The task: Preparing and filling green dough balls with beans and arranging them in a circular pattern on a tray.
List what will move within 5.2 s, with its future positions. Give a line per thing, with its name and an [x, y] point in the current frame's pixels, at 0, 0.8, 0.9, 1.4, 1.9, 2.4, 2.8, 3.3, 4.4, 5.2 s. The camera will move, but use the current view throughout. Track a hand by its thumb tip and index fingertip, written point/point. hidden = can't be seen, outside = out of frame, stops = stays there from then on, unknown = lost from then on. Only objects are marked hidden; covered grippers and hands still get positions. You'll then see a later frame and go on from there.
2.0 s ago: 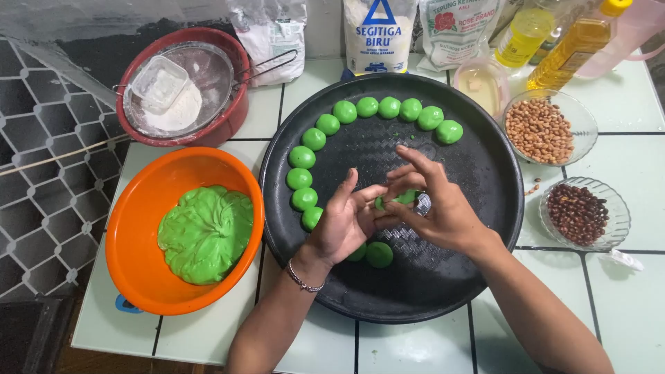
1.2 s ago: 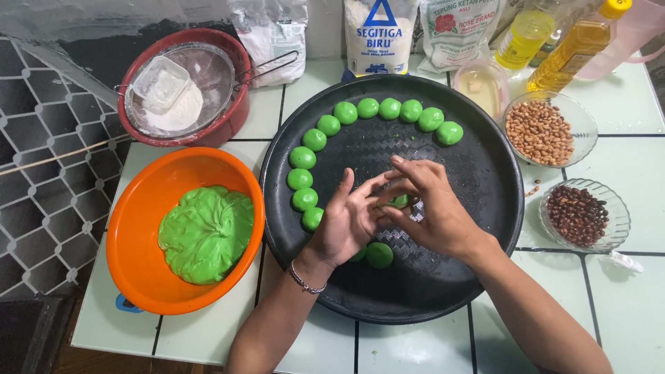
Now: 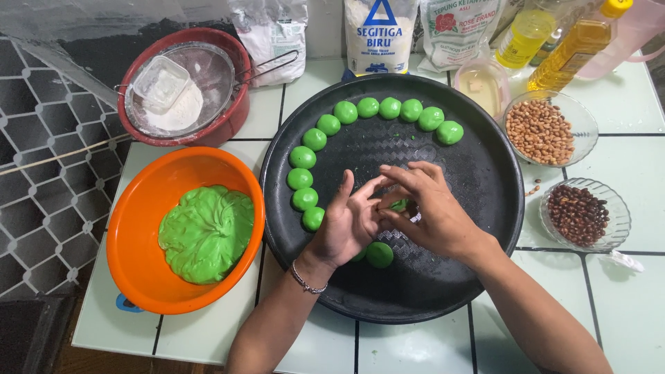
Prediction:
small green dough piece: [398, 206] [400, 209] [401, 210] [409, 210] [411, 209] [409, 208] [401, 204] [396, 209] [390, 208] [387, 200]
right hand: [383, 215]/[380, 166] [382, 226]/[379, 172] [385, 224]/[381, 173] [386, 226]/[382, 178] [394, 218]/[390, 174] [393, 214]/[390, 173] [389, 221]/[396, 158] [394, 215]/[394, 158] [403, 206]/[406, 152] [406, 199]/[409, 144]

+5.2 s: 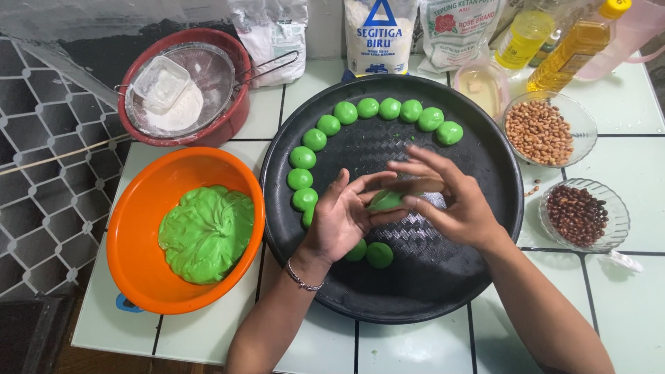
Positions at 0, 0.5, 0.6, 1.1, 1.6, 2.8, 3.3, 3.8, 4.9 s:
small green dough piece: [387, 201] [387, 202] [391, 197] [388, 199] [389, 197] [386, 195] [384, 186] [380, 190] [385, 192]
left hand: [342, 170]/[393, 174] [340, 171]/[391, 174] [340, 170]/[391, 173] [337, 170]/[389, 172] [332, 168]/[388, 170] [328, 169]/[386, 170] [333, 168]/[383, 165] [377, 204]/[375, 169] [385, 198]/[381, 173]
right hand: [405, 199]/[408, 145] [405, 199]/[406, 148] [403, 205]/[410, 143] [409, 199]/[411, 142] [406, 206]/[423, 132] [411, 201]/[432, 123] [409, 198]/[398, 157] [402, 185]/[391, 176] [390, 203]/[384, 171]

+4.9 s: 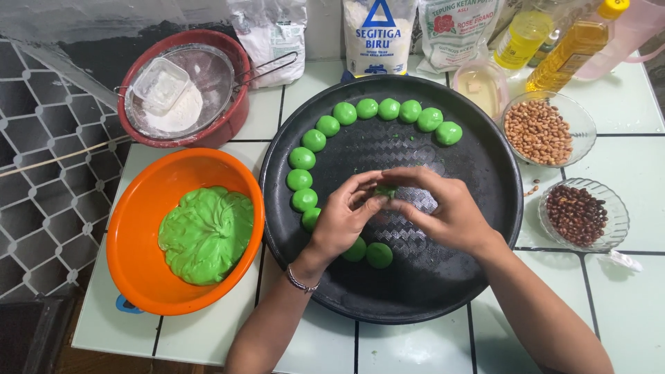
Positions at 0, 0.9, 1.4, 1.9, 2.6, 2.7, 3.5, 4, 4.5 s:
small green dough piece: [384, 192] [388, 195] [391, 200] [389, 205] [387, 205] [386, 202] [395, 211] [383, 194] [391, 202]
left hand: [385, 198]/[380, 173] [381, 193]/[383, 181] [386, 197]/[388, 179] [378, 194]/[387, 191] [375, 191]/[378, 181] [373, 193]/[378, 183] [387, 203]/[388, 186] [375, 191]/[379, 173] [384, 198]/[386, 180]
right hand: [389, 203]/[383, 172] [399, 190]/[391, 174] [397, 190]/[391, 173] [392, 192]/[388, 180] [388, 195]/[389, 167] [388, 196]/[391, 157] [396, 195]/[394, 159] [398, 194]/[402, 158] [401, 195]/[411, 149]

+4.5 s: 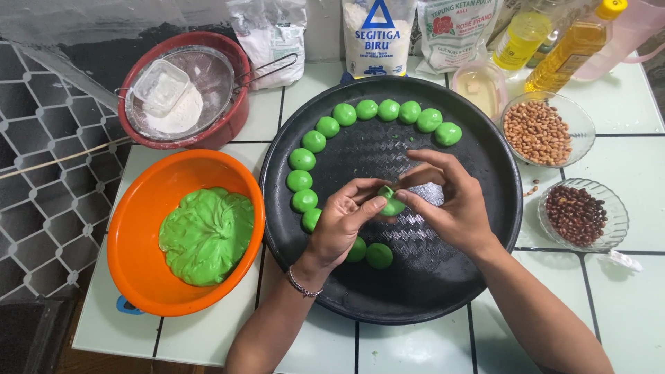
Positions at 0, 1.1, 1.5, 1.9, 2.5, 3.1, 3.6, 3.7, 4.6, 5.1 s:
small green dough piece: [391, 203] [392, 216] [398, 202] [385, 204] [385, 205] [383, 203] [384, 205] stops
left hand: [384, 199]/[386, 181] [385, 204]/[395, 195] [386, 208]/[391, 182] [375, 192]/[380, 182] [380, 194]/[388, 186] [376, 191]/[384, 190] [377, 195]/[380, 187] [378, 195]/[382, 187] [379, 197]/[377, 191] [380, 198]/[379, 193]
right hand: [401, 195]/[411, 150] [404, 214]/[400, 172] [410, 196]/[410, 168] [397, 208]/[393, 197] [398, 201]/[394, 187] [394, 197]/[395, 188] [393, 198]/[388, 190] [397, 196]/[392, 186] [385, 209]/[387, 192] [393, 195]/[394, 178]

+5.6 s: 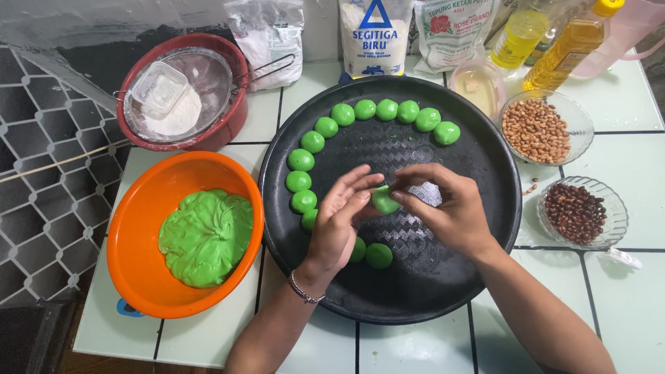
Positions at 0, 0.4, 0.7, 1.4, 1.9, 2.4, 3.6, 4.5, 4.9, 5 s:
left hand: [367, 193]/[368, 168] [371, 194]/[385, 186] [373, 196]/[376, 185] [375, 198]/[377, 192] [371, 192]/[378, 188] [376, 201]/[380, 193] [377, 204]/[384, 186] [373, 197]/[371, 177] [372, 193]/[381, 178] [366, 190]/[379, 177]
right hand: [397, 197]/[396, 174] [400, 194]/[399, 171] [386, 208]/[392, 176] [398, 199]/[397, 170] [392, 201]/[393, 175] [391, 200]/[398, 154] [396, 197]/[402, 157] [393, 199]/[392, 166] [393, 198]/[394, 164] [389, 202]/[392, 163]

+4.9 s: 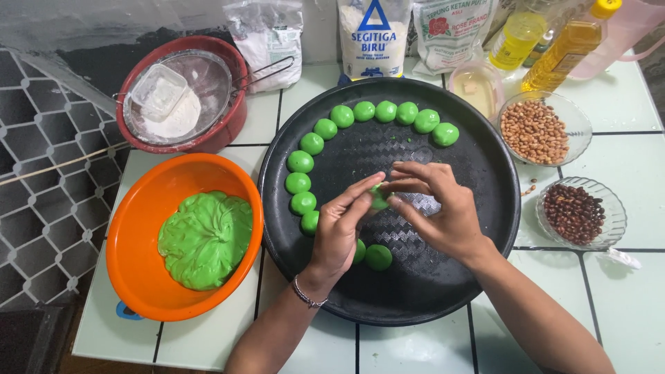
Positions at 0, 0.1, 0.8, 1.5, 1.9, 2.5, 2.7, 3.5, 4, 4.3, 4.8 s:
left hand: [372, 194]/[380, 179] [365, 191]/[378, 178] [380, 199]/[382, 179] [377, 198]/[381, 189] [367, 194]/[375, 179] [376, 198]/[378, 193] [376, 198]/[370, 175] [373, 195]/[380, 185] [373, 193]/[372, 175] [375, 195]/[377, 184] [373, 194]/[378, 189]
right hand: [393, 199]/[393, 165] [388, 203]/[391, 164] [396, 197]/[404, 149] [396, 197]/[402, 147] [396, 197]/[398, 150] [397, 190]/[402, 151] [389, 200]/[395, 160] [389, 192]/[401, 151] [385, 197]/[395, 154] stops

